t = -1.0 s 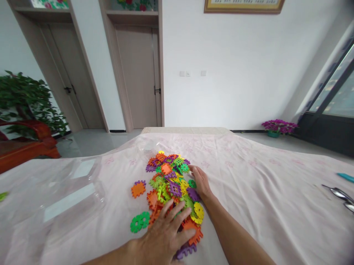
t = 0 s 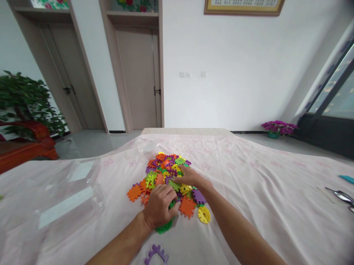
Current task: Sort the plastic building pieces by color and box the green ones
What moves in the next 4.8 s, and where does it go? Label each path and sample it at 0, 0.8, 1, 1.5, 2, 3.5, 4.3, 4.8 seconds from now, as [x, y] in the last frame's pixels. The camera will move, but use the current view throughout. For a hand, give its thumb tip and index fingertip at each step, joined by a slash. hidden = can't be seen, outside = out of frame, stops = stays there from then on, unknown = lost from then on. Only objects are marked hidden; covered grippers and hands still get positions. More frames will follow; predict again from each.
pile of colorful plastic building pieces: [168, 184] [168, 191] [167, 191] [167, 191] [169, 193] [170, 196] [172, 197] [176, 202]
left hand: [177, 202]/[176, 202] [150, 177]/[157, 176] [146, 174]/[150, 172] [158, 180]/[161, 174] [157, 179]/[160, 181] [166, 185]/[170, 183] [164, 178]/[165, 174] [175, 186]/[176, 179]
right hand: [174, 180]/[177, 168] [172, 164]/[171, 166] [172, 166]/[171, 161] [177, 193]/[174, 177] [188, 184]/[181, 180] unknown

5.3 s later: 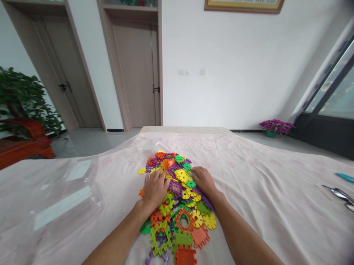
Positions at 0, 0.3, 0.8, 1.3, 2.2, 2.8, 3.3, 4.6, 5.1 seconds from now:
left hand: [169, 179]/[168, 172] [168, 178]/[168, 173] [166, 171]/[168, 166] [171, 178]/[172, 172] [174, 173]/[170, 172] [174, 156]/[167, 152] [182, 161]/[180, 160] [165, 173]/[163, 163] [174, 262]/[182, 209]
right hand: [194, 176]/[191, 172] [195, 176]/[191, 171] [196, 175]/[191, 173] [196, 175]/[191, 173] [197, 175]/[192, 173] [197, 175]/[192, 173] [194, 171]/[193, 164] [198, 166]/[194, 165] [193, 169]/[192, 177]

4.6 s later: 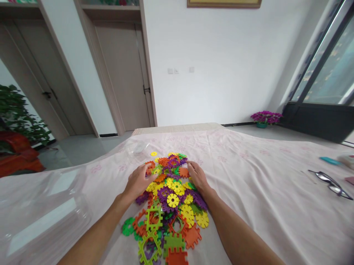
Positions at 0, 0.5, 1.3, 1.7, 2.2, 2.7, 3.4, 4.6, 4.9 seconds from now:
pile of colorful plastic building pieces: [169, 202] [171, 200] [171, 189] [167, 188] [164, 182] [165, 179] [164, 186] stops
orange square building piece: hidden hidden [194, 234] [195, 237] [188, 211] [182, 192] [181, 199] stops
purple arched window building piece: hidden hidden [154, 258] [155, 254] [156, 248] [158, 233] stops
left hand: [155, 175]/[153, 165] outside/[172, 211] [168, 185]/[167, 169] [191, 258]/[202, 228] [185, 218]/[191, 207] [174, 190]/[179, 183] [152, 175]/[157, 171] [145, 177]/[148, 171] [145, 177]/[148, 171]
right hand: [189, 164]/[185, 163] [183, 167]/[183, 176] [186, 166]/[182, 171] [185, 167]/[184, 174] [185, 168]/[182, 172] [185, 168]/[181, 171] [184, 168]/[181, 171] [195, 170]/[197, 163] [194, 170]/[195, 164]

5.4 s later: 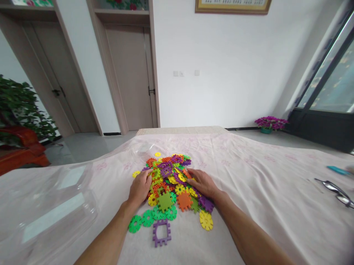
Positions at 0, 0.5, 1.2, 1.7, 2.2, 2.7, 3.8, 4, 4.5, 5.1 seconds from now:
orange square building piece: [186, 174] [202, 162] [215, 167] [217, 169] stops
orange square building piece: [184, 201] [184, 201] [184, 201] [185, 205] [185, 205] [184, 207] [213, 166] [216, 167] stops
right hand: [188, 180]/[186, 171] [203, 168]/[204, 162] [208, 167]/[207, 164] [184, 197]/[189, 192] [185, 206]/[183, 194] [188, 212]/[183, 196] [216, 164]/[215, 164] [217, 167]/[218, 164] [213, 169]/[211, 167] [182, 185]/[180, 184]

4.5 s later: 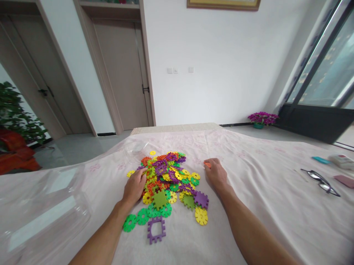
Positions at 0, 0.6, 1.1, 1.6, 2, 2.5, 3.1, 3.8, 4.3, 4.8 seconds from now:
purple frame building piece: hidden hidden hidden hidden hidden [170, 169] [226, 155] [224, 163] stops
purple toothed building piece: hidden hidden hidden hidden hidden hidden hidden hidden [183, 174] [213, 164]
right hand: [207, 165]/[204, 163] [176, 182]/[174, 181] [176, 186]/[168, 187] [171, 188]/[168, 177] [169, 180]/[166, 178] [171, 172]/[168, 173] [222, 160]/[222, 160] [188, 165]/[187, 163] [184, 184]/[182, 174] [216, 156]/[216, 156]

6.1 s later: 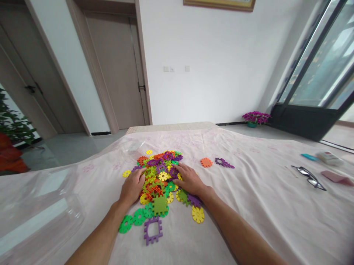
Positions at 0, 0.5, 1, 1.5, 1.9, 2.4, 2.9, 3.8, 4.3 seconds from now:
purple square building piece with cutout: [175, 173] [181, 168] [197, 156] [208, 157] [212, 152] [224, 163] stops
purple toothed building piece: hidden hidden hidden hidden hidden hidden [179, 168] [188, 163] [207, 157]
right hand: [174, 181]/[174, 166] [183, 166]/[182, 171] [199, 157]/[197, 162] [208, 158]/[208, 159] [211, 157]/[211, 158] [197, 161]/[196, 158] [181, 175]/[177, 166] [191, 163]/[189, 163] [209, 157]/[208, 156]

